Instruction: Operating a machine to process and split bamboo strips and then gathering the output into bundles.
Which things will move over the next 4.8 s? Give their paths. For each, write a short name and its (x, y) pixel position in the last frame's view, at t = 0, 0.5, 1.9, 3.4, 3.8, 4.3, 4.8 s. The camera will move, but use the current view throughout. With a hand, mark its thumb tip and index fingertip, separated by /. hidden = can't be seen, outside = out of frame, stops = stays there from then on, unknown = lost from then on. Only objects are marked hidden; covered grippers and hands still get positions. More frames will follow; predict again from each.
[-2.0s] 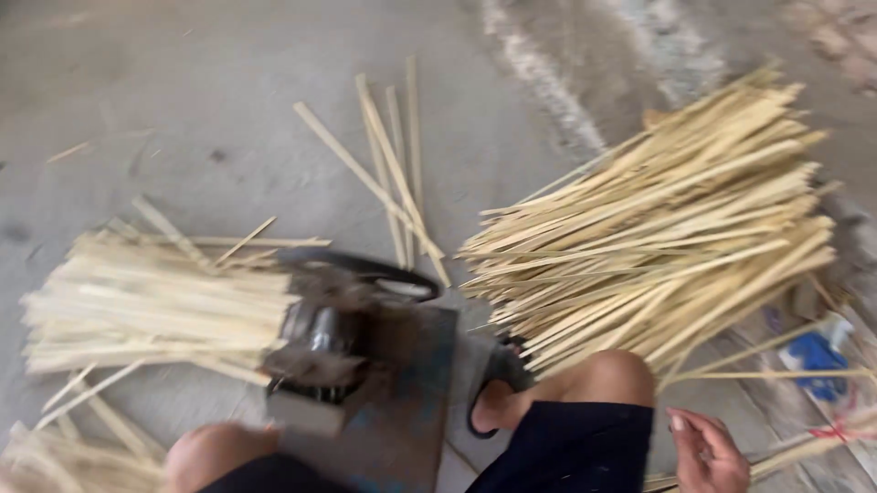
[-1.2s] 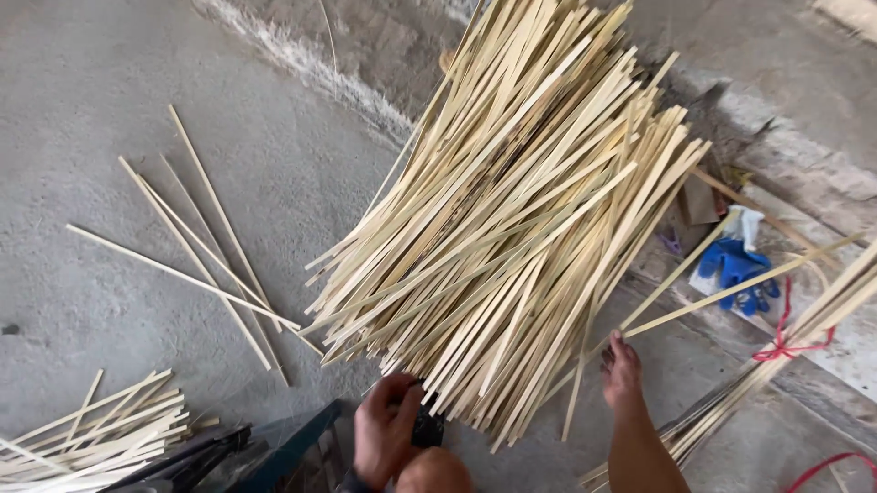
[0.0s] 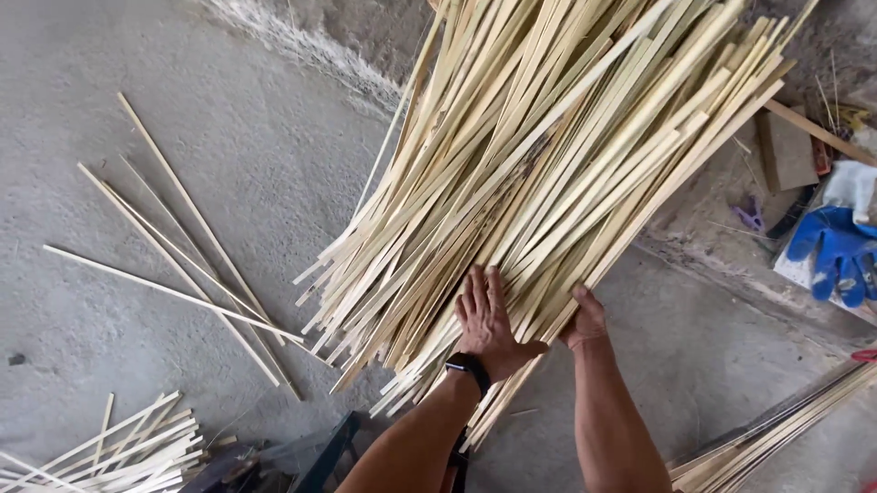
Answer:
large bundle of bamboo strips: (603, 219) (625, 220) (662, 236) outside outside outside outside
left hand: (544, 359)/(490, 274) (570, 370)/(510, 277) (585, 337)/(529, 260) outside outside outside outside
right hand: (575, 293)/(557, 282) (625, 313)/(593, 293) (608, 344)/(595, 314) outside outside outside/(856, 481) outside

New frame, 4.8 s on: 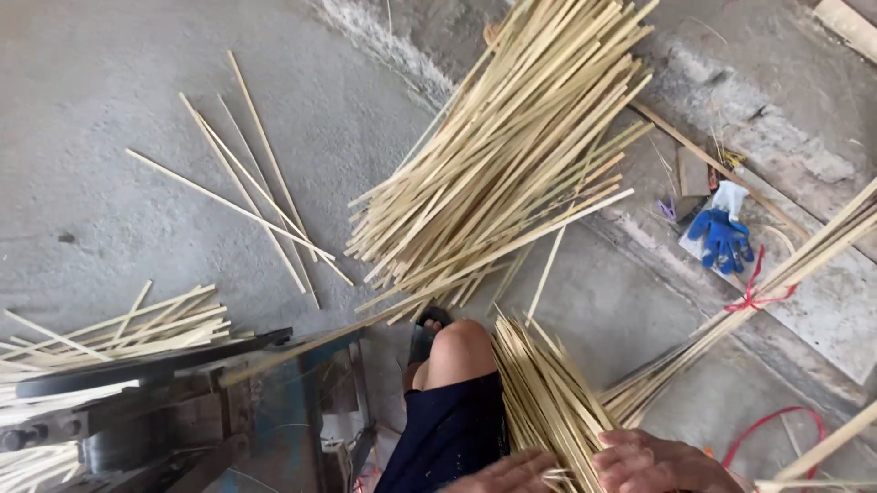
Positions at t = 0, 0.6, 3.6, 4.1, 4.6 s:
large bundle of bamboo strips: (562, 418) (561, 433) hidden outside outside
single bamboo strip: (554, 253) (554, 253) (554, 253) (740, 266) (668, 247)
left hand: outside/(547, 475) (617, 474)/(599, 468) unknown
right hand: outside/(636, 492) outside (571, 286)/(596, 274) (719, 272)/(724, 276) (718, 197)/(712, 200)

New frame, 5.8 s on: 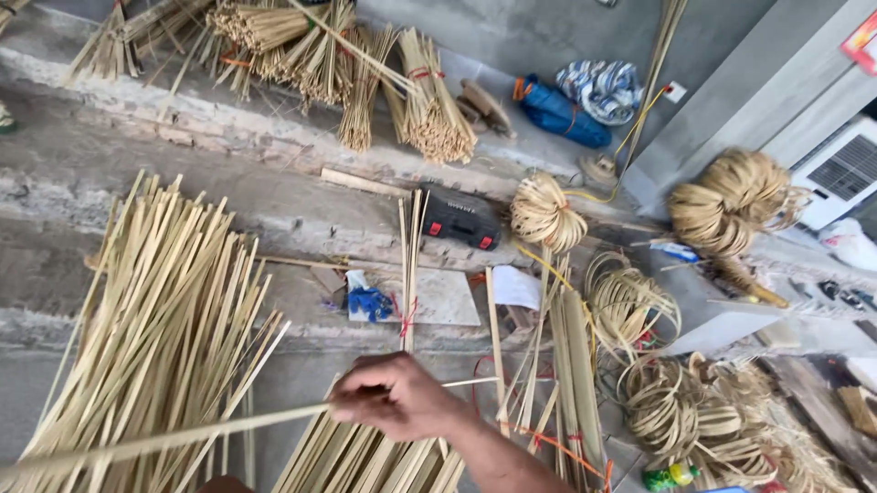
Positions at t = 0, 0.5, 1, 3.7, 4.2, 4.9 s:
single bamboo strip: (219, 429) (180, 488) (338, 407) hidden hidden hidden
right hand: (340, 414)/(339, 402) (253, 490)/(244, 486) (354, 392)/(350, 383) (371, 479)/(355, 474) outside outside

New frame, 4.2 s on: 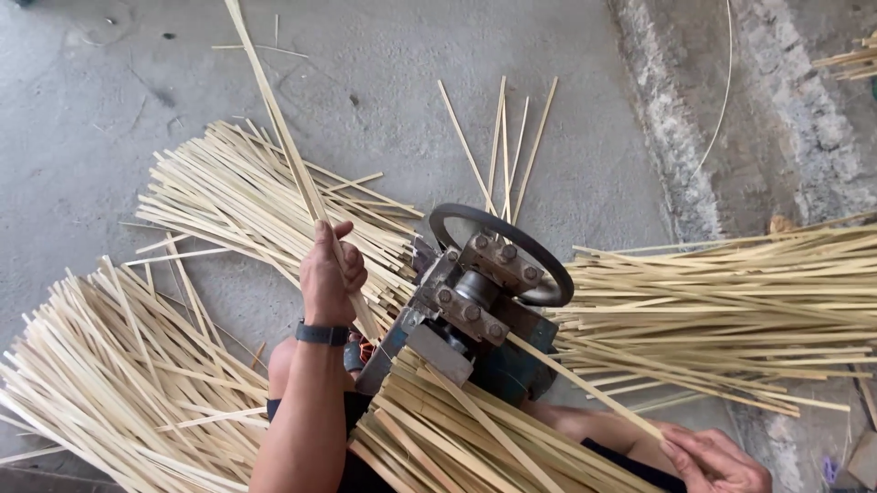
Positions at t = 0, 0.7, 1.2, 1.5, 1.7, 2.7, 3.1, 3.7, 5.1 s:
bunch of split bamboo strips: (295, 164) (334, 166) (304, 165) (256, 166) (302, 164) (278, 159) (331, 162) (273, 167) (306, 165)
single bamboo strip: (637, 420) (525, 332) (245, 137) hidden hidden hidden hidden hidden hidden
single bamboo strip: hidden hidden hidden (611, 402) (568, 366) hidden hidden hidden hidden
single bamboo strip: hidden hidden hidden hidden hidden (572, 376) (394, 246) hidden hidden
left hand: (320, 223)/(350, 226) (368, 219)/(383, 225) (332, 209)/(356, 212) (314, 210)/(330, 214) (353, 214)/(357, 215) (311, 204)/(333, 210) (357, 205)/(370, 215) (310, 202)/(330, 208) (350, 202)/(356, 198)
right hand: (665, 440)/(664, 426) (537, 483)/(548, 457) unknown

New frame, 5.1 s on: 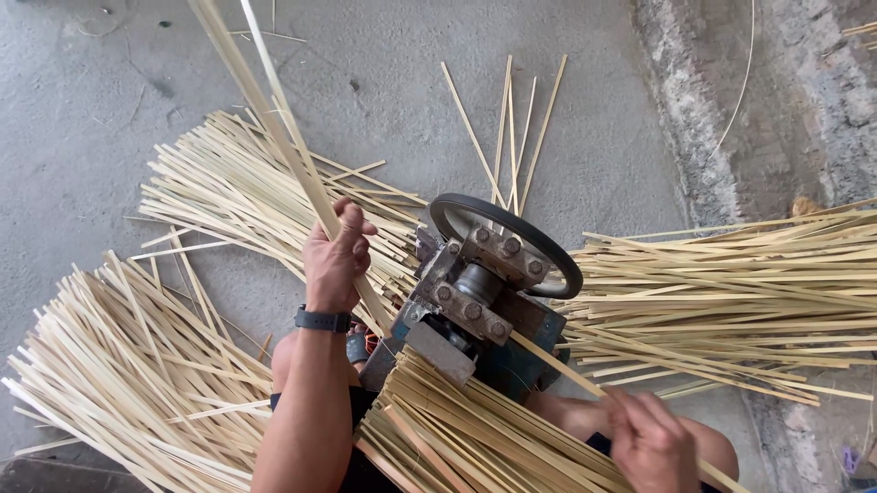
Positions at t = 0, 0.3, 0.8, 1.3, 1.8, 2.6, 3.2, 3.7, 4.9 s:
bunch of split bamboo strips: (302, 171) (326, 174) (323, 178) (274, 169) (327, 170) (286, 169) (324, 170) (258, 171) (309, 167)
single bamboo strip: (603, 396) (532, 349) (265, 161) hidden hidden hidden hidden hidden hidden
single bamboo strip: hidden hidden hidden (589, 385) (315, 194) hidden hidden hidden hidden
single bamboo strip: hidden hidden hidden hidden hidden (556, 360) (255, 153) hidden hidden
left hand: (348, 208)/(355, 203) (366, 216)/(374, 220) (354, 212)/(365, 219) (332, 213)/(337, 214) (361, 210)/(372, 219) (340, 217)/(339, 213) (353, 209)/(367, 216) (304, 205)/(319, 210) (340, 205)/(348, 211)
right hand: (610, 401)/(614, 387) (587, 436)/(588, 418) (598, 429)/(597, 409) (616, 430)/(621, 409) (589, 453)/(596, 444) (574, 413)/(576, 394) (579, 443)/(579, 420) (689, 458)/(693, 454) (626, 436)/(629, 430)

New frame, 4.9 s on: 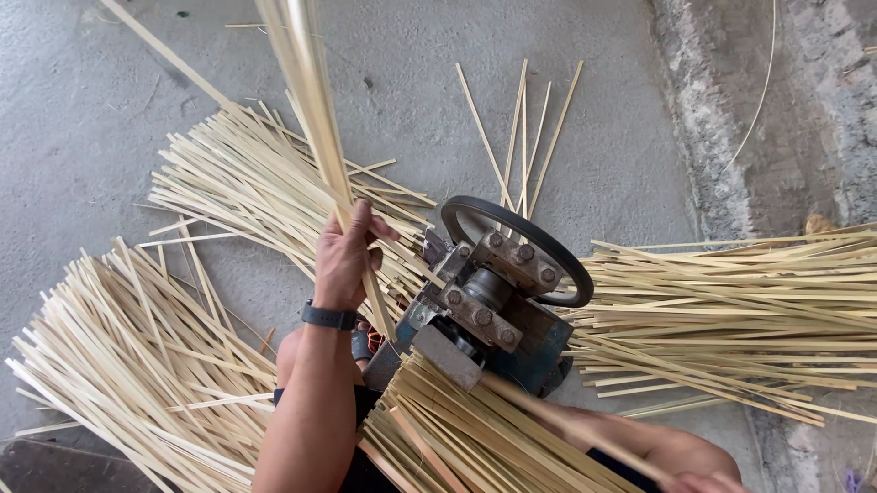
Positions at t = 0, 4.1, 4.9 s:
bunch of split bamboo strips: (332, 164) (274, 158) (351, 162)
single bamboo strip: hidden (621, 426) (275, 140)
left hand: (360, 205)/(367, 210) (324, 206)/(335, 213) (384, 213)/(388, 215)
right hand: (633, 451)/(636, 446) (661, 460)/(666, 443) unknown

